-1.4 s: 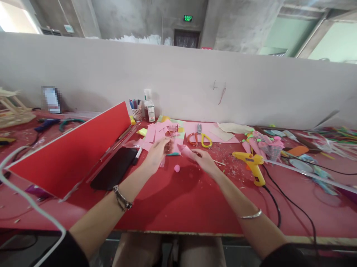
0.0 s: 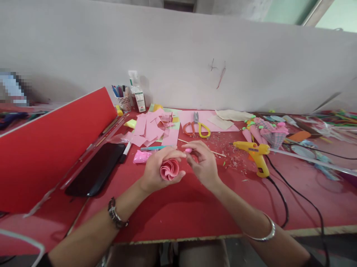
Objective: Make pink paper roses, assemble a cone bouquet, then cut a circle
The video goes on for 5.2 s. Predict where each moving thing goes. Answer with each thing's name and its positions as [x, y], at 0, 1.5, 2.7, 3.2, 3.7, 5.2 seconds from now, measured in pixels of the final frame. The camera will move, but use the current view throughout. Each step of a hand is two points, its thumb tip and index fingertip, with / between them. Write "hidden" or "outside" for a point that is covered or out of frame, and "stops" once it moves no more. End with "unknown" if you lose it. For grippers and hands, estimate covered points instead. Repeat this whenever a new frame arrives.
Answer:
pink rolled paper cone: [170, 169] [171, 162] [170, 157] [170, 157] [165, 145] [173, 152]
round pink clay petal: [188, 151] [180, 161] [175, 144] [177, 146] [172, 132] [181, 140]
left hand: [183, 173]/[176, 156] [184, 165]/[179, 150] [181, 159]/[180, 148] [179, 160]/[177, 147] [173, 149]/[169, 140] [181, 156]/[177, 150]
right hand: [185, 152]/[181, 149] [182, 164]/[176, 162] [184, 160]/[175, 145] [184, 158]/[174, 145] [184, 154]/[180, 141] [191, 144]/[192, 141]

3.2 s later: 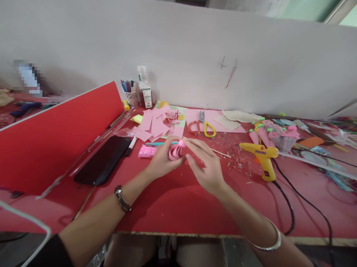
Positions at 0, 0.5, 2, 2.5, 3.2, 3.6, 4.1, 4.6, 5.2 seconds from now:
pink rolled paper cone: [175, 152] [171, 141] [178, 148] [178, 147] [177, 146] [179, 149] [177, 146] [178, 147] [179, 150]
round pink clay petal: [182, 143] [178, 129] [186, 138] [186, 138] [184, 135] [186, 138] [182, 135] [182, 136] [184, 138]
left hand: [183, 156]/[182, 144] [178, 146]/[175, 136] [185, 153]/[182, 148] [183, 152]/[181, 148] [183, 150]/[181, 146] [185, 153]/[182, 151] [183, 150]/[179, 149] [184, 151]/[182, 149] [187, 152]/[184, 152]
right hand: [189, 155]/[180, 141] [189, 151]/[186, 138] [197, 142]/[197, 139] [193, 144]/[192, 142] [194, 144]/[194, 141] [196, 143]/[195, 140] [197, 145]/[194, 144] [194, 146]/[191, 141] [188, 151]/[188, 150]

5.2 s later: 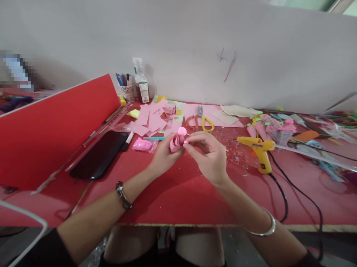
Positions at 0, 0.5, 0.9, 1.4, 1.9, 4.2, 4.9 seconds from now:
pink rolled paper cone: [176, 143] [178, 145] [178, 145] [178, 146] [177, 147] [178, 144] [175, 156]
round pink clay petal: [182, 131] [185, 132] [185, 134] [185, 135] [183, 137] [180, 130] [179, 160]
left hand: [185, 145]/[182, 145] [185, 147]/[184, 146] [185, 147]/[183, 147] [186, 148]/[182, 151] [187, 149]/[185, 149] [192, 156]/[181, 154] [192, 156]/[181, 159]

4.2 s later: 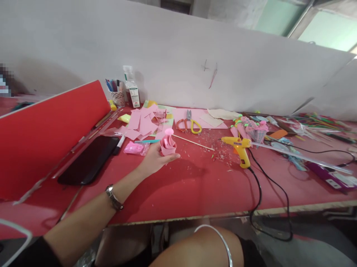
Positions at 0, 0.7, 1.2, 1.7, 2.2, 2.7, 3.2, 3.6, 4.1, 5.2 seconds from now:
pink rolled paper cone: [168, 145] [165, 156] [164, 154] [162, 151] [161, 145] [163, 146] [167, 148] [162, 142] [165, 150] [162, 166]
round pink clay petal: [169, 132] [169, 159] [170, 156] [166, 149] [163, 137] [167, 137] [174, 142] [163, 130] [164, 137] [160, 154]
elongated pink clay lump: hidden hidden hidden hidden [176, 138] [174, 144] [173, 149] [177, 147] [180, 162] [172, 186]
left hand: [180, 155]/[171, 154] [180, 155]/[170, 158] [177, 153]/[167, 157] [175, 149]/[167, 153] [173, 146]/[173, 143] [177, 147]/[175, 141] [176, 148]/[176, 144] [176, 149]/[178, 148] [177, 164]/[182, 162] [167, 193]/[177, 195]

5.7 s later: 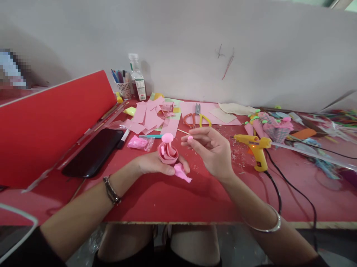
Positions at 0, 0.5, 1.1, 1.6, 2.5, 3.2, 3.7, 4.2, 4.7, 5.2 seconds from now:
pink rolled paper cone: [168, 153] [173, 150] [173, 150] [173, 149] [174, 152] [174, 150] [163, 130] [168, 133] [172, 140] [173, 138]
round pink clay petal: [167, 138] [177, 135] [176, 135] [176, 135] [177, 140] [178, 137] [163, 115] [172, 120] [176, 128] [181, 125]
elongated pink clay lump: [181, 173] [188, 166] [188, 166] [188, 166] [188, 168] [189, 161] [179, 140] [183, 143] [180, 146] [181, 146]
left hand: [176, 176]/[184, 175] [185, 167]/[188, 166] [188, 169]/[189, 166] [189, 171]/[189, 166] [186, 170]/[190, 170] [187, 163]/[188, 160] [179, 138]/[178, 139] [181, 143]/[181, 142] [185, 149]/[185, 148] [184, 147]/[182, 144]
right hand: [188, 142]/[189, 137] [181, 149]/[181, 148] [183, 147]/[180, 148] [180, 148]/[178, 146] [179, 151]/[177, 152] [182, 150]/[178, 146] [181, 145]/[178, 141] [181, 145]/[176, 145] [198, 130]/[194, 132] [195, 132]/[191, 129]

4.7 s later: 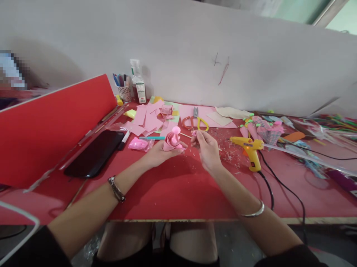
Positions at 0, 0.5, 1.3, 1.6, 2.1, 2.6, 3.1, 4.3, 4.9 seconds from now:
pink rolled paper cone: [172, 141] [173, 139] [170, 149] [172, 154] [194, 136] [179, 142] [176, 136] [174, 136] [169, 145]
round pink clay petal: [176, 130] [180, 127] [177, 133] [177, 140] [207, 117] [184, 125] [178, 119] [175, 118] [162, 130]
elongated pink clay lump: [180, 147] [181, 147] [166, 167] [170, 176] [170, 168] hidden hidden hidden hidden
left hand: [185, 149]/[184, 149] [183, 148]/[182, 146] [173, 162]/[167, 172] [178, 172]/[171, 180] [180, 167]/[179, 166] [183, 150]/[182, 147] [180, 144]/[179, 145] [179, 144]/[180, 141] [182, 154]/[178, 155]
right hand: [196, 132]/[193, 134] [194, 134]/[190, 131] [186, 145]/[176, 137] [174, 166]/[169, 151] [199, 134]/[197, 129] [184, 143]/[183, 132] [192, 140]/[190, 137] [187, 140]/[186, 134] [187, 139]/[185, 134]

